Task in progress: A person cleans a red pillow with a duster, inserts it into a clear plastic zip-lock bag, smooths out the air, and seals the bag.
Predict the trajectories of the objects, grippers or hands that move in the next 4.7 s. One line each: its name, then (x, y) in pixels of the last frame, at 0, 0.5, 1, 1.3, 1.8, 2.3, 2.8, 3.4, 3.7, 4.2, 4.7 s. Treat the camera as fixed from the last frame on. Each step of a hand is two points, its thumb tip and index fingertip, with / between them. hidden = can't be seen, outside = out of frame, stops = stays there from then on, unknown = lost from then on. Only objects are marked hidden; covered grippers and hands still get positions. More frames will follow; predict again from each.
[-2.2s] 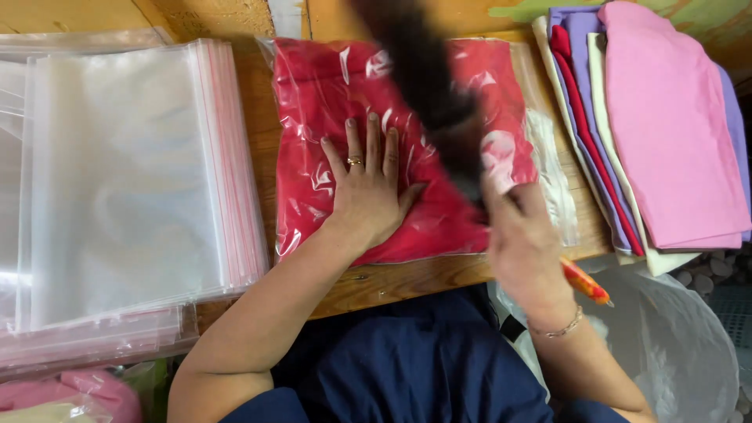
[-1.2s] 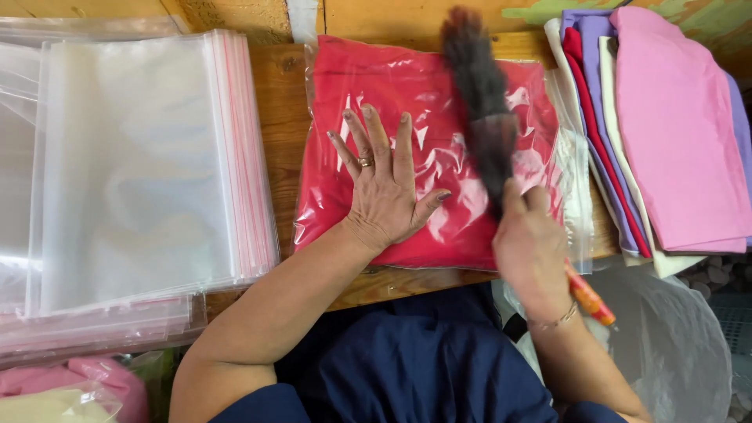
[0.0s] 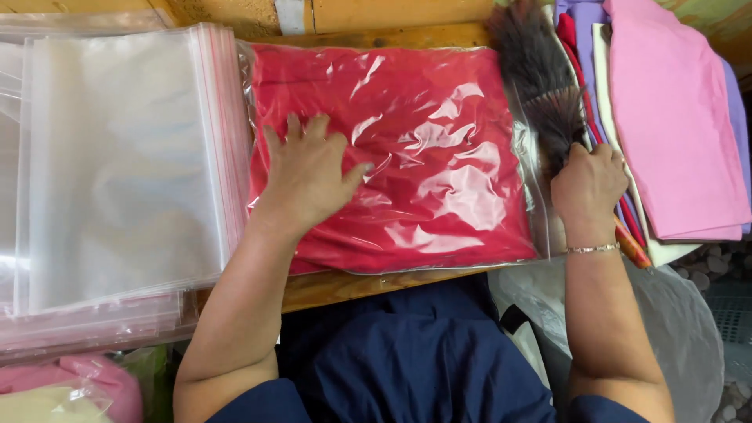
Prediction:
red pillow in clear zip-lock bag: (390, 159) (392, 152) (464, 77) (404, 138) (409, 143) (404, 135) (424, 134) (437, 130) (425, 135) (409, 155) (400, 171)
black feather duster with orange handle: (557, 123) (560, 118) (560, 118) (560, 118) (648, 112) (560, 139) (484, 127) (411, 213) (535, 140) (533, 132) (564, 124)
left hand: (372, 163)/(341, 161) (323, 125)/(267, 101) (263, 115)/(274, 115) (290, 124)/(275, 108) (400, 141)/(368, 88) (407, 162)/(374, 109) (427, 177)/(373, 97) (416, 195)/(372, 100) (442, 191)/(415, 121) (450, 209)/(404, 158) (441, 153)/(403, 93)
right hand: (579, 174)/(577, 163) (482, 126)/(483, 120) (579, 84)/(589, 64) (581, 158)/(598, 166) (640, 159)/(659, 135) (572, 187)/(569, 162) (505, 175)/(503, 141) (451, 258)/(433, 221) (559, 193)/(553, 167) (563, 181)/(556, 150) (466, 186)/(495, 122)

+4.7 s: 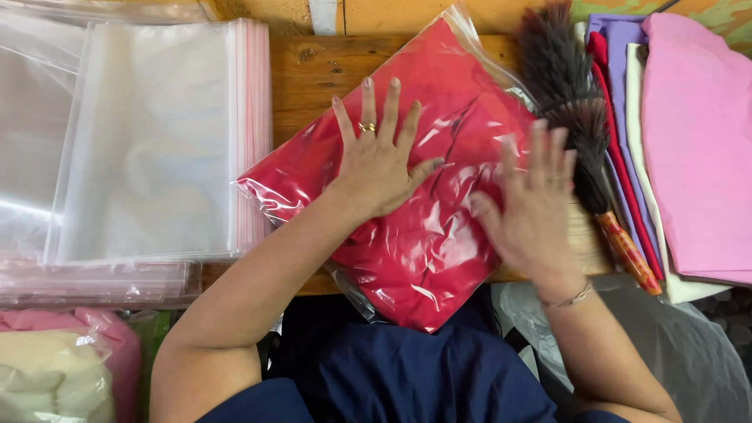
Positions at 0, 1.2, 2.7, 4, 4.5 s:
red pillow in clear zip-lock bag: (405, 174) (401, 189) (396, 164) (397, 160) (400, 158)
black feather duster with orange handle: (584, 141) (584, 141) (440, 227) (524, 136) (483, 156)
left hand: (447, 160)/(418, 100) (362, 151)/(304, 101) (399, 211)/(378, 175) (407, 207)/(377, 151) (403, 208)/(377, 153)
right hand: (470, 196)/(505, 135) (467, 220)/(473, 189) (494, 277)/(477, 240) (556, 180)/(548, 154) (525, 208)/(516, 175)

